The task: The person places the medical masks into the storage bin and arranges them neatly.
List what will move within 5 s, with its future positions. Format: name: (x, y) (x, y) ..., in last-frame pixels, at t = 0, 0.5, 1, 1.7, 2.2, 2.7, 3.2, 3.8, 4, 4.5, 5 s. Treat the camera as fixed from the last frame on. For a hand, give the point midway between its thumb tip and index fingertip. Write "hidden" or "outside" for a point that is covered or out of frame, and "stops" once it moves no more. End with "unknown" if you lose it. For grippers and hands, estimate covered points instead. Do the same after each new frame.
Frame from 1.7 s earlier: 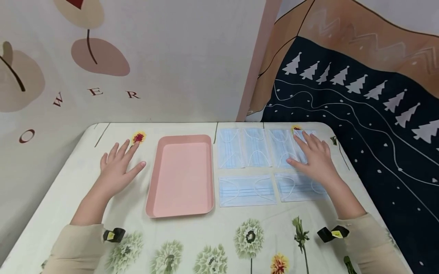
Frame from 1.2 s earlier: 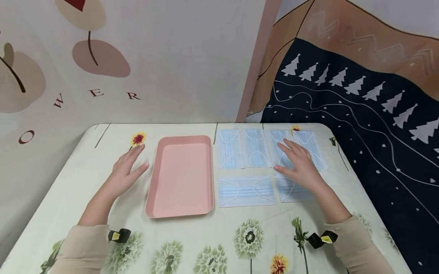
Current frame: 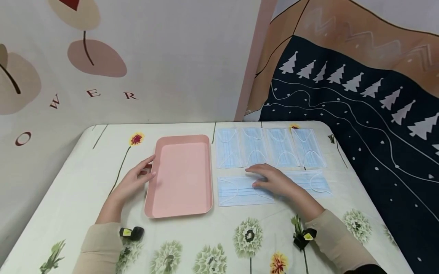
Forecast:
blue medical mask: (246, 190) (246, 190) (245, 191) (245, 192) (245, 190) (243, 179) (236, 169) (223, 161) (215, 162) (197, 165) (190, 167)
right hand: (244, 178) (240, 180) (240, 182) (240, 182) (242, 179) (244, 169) (240, 161) (228, 156) (221, 157) (202, 161) (189, 163)

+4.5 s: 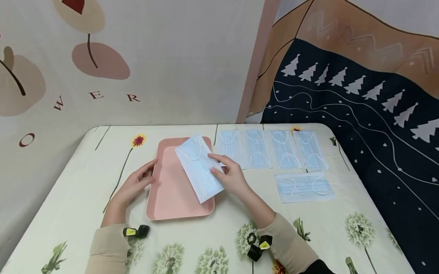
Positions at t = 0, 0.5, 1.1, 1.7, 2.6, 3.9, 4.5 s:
blue medical mask: (200, 167) (192, 168) (185, 171) (183, 175) (178, 179) stops
right hand: (204, 163) (191, 165) (181, 167) (180, 169) (177, 176) (178, 170) (196, 155)

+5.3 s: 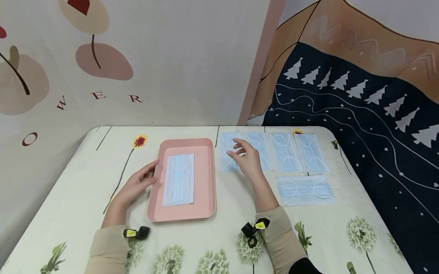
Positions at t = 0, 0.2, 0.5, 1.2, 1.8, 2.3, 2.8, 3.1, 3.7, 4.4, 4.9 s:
right hand: (224, 146) (229, 146) (233, 148) (234, 152) (233, 151) (233, 151) (233, 150) (232, 149) (231, 149) (232, 146) (231, 143)

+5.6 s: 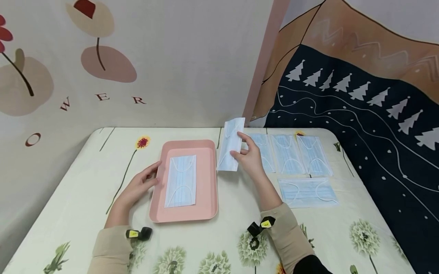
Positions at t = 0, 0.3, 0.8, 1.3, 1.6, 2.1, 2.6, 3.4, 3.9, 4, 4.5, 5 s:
blue medical mask: (230, 145) (229, 145) (222, 148) (209, 153) (203, 158) (192, 167) (182, 174) (179, 179) stops
right hand: (228, 143) (225, 143) (216, 148) (205, 153) (199, 157) (187, 166) (176, 171) (175, 176) stops

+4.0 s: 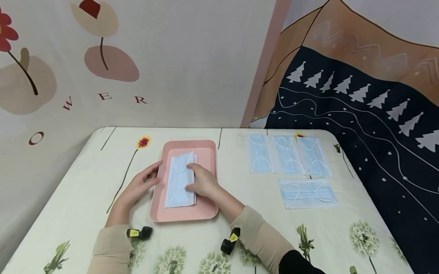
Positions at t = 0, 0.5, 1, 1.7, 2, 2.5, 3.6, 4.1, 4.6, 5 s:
right hand: (180, 177) (181, 178) (179, 176) (188, 170) (197, 165) (222, 151) (266, 150) (265, 153) stops

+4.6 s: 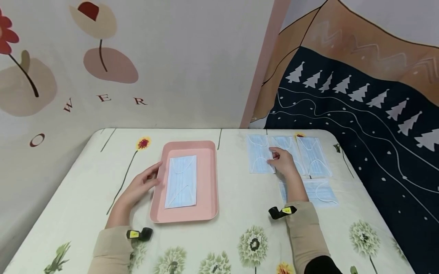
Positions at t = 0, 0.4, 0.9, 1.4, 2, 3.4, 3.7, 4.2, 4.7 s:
blue medical mask: (260, 154) (260, 155) (259, 155) (257, 152) (254, 152) (220, 154) (211, 157) (197, 163) (186, 171)
right hand: (263, 154) (263, 154) (263, 154) (261, 151) (253, 147) (220, 151) (212, 155) (198, 161) (186, 167)

